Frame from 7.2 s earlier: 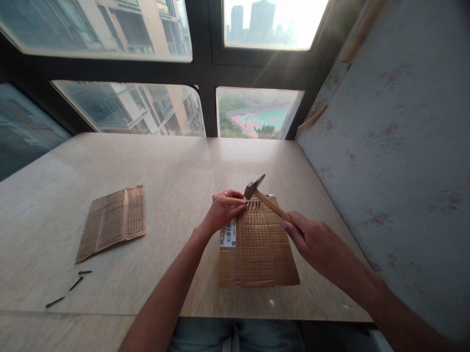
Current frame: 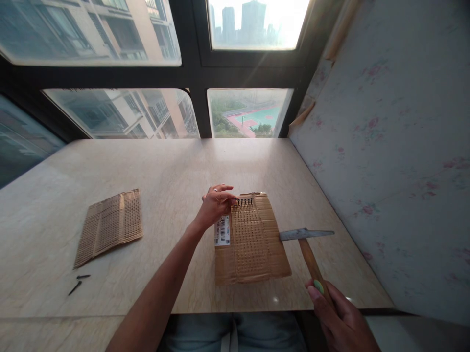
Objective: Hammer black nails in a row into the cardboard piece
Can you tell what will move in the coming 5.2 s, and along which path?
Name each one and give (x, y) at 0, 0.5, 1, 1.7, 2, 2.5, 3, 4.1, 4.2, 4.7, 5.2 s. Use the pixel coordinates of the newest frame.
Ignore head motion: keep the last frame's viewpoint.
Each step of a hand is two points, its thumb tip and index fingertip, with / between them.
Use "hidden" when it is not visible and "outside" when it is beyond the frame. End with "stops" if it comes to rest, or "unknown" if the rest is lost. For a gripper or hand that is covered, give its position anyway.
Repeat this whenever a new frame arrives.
hammer with wooden handle: (309, 257) (309, 257) (308, 257) (306, 257) (310, 254) (277, 210) (266, 210) (255, 207) (255, 203) (254, 208) (257, 204)
left hand: (234, 201)/(238, 200) (234, 200)/(237, 202) (234, 200)/(237, 202) (232, 200)/(237, 203) (233, 202)/(237, 205) (233, 203)/(236, 205) (233, 204)/(239, 205) (235, 205)/(238, 212) (234, 205)/(238, 212) (235, 206)/(239, 211) (234, 207)/(239, 206)

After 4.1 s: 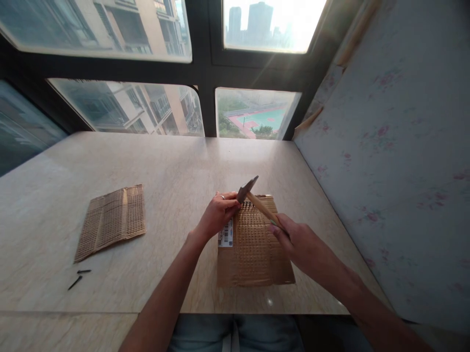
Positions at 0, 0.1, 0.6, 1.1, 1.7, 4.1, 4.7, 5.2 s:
hammer with wooden handle: (263, 208) (264, 204) (262, 209) (265, 205) (275, 209) (296, 253) (291, 244) (292, 246)
black nail: (75, 283) (75, 283) (75, 283) (75, 283) (75, 283) (221, 202) (239, 203) (239, 204)
left hand: (242, 205)/(245, 213) (242, 205)/(244, 212) (242, 206)/(245, 212) (240, 207)/(245, 207) (237, 207)/(241, 199) (219, 206)/(220, 205) (237, 203)/(241, 202) (235, 203)/(241, 202)
right hand: (272, 226)/(276, 235) (273, 224)/(278, 235) (274, 227)/(276, 234) (275, 225)/(277, 233) (284, 234)/(291, 248) (300, 286)/(297, 290) (294, 274)/(289, 277) (295, 275)/(291, 280)

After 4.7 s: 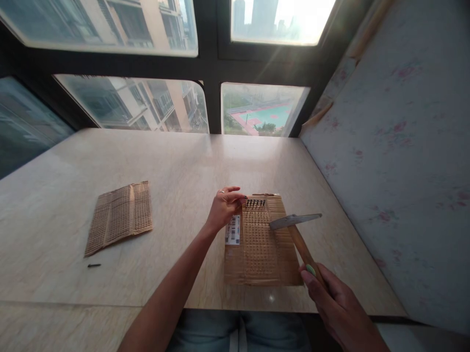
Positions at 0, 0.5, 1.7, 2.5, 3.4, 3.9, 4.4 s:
hammer with wooden handle: (300, 242) (301, 244) (269, 206) stops
right hand: (305, 272)/(298, 275) (305, 273)/(300, 279) (279, 228)/(281, 238) (279, 227)/(280, 236) stops

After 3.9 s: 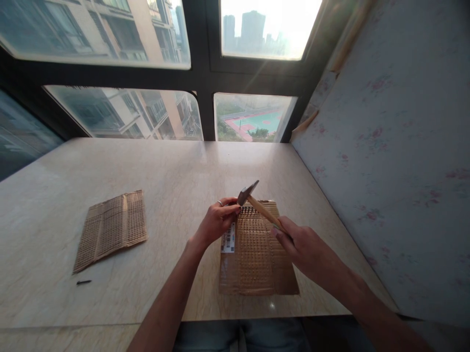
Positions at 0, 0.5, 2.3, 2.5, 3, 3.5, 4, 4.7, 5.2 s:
hammer with wooden handle: (264, 211) (263, 213) hidden hidden hidden (303, 253) (299, 249) (277, 223) (259, 215)
black nail: (84, 282) (84, 282) (68, 293) (63, 294) (136, 253) (224, 208) (236, 207) stops
left hand: (237, 212)/(243, 213) (238, 212)/(243, 212) (83, 284)/(85, 287) (76, 286)/(84, 288) (140, 251)/(143, 244) (229, 208)/(230, 208) (234, 207)/(239, 205) (233, 208)/(240, 208) (232, 209)/(240, 210)

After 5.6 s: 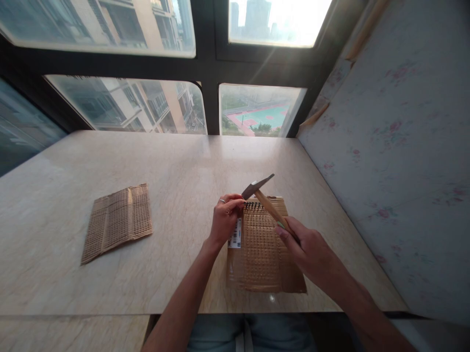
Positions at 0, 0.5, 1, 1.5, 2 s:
hammer with wooden handle: (270, 207) (267, 211) (268, 210) (277, 199) (335, 238)
left hand: (240, 205)/(247, 204) (239, 206)/(247, 206) (240, 206)/(248, 207) (240, 206)/(248, 204) (208, 226)/(207, 218)
right hand: (279, 227)/(279, 236) (279, 229)/(280, 237) (279, 228)/(282, 238) (288, 224)/(295, 237) (330, 258)/(322, 264)

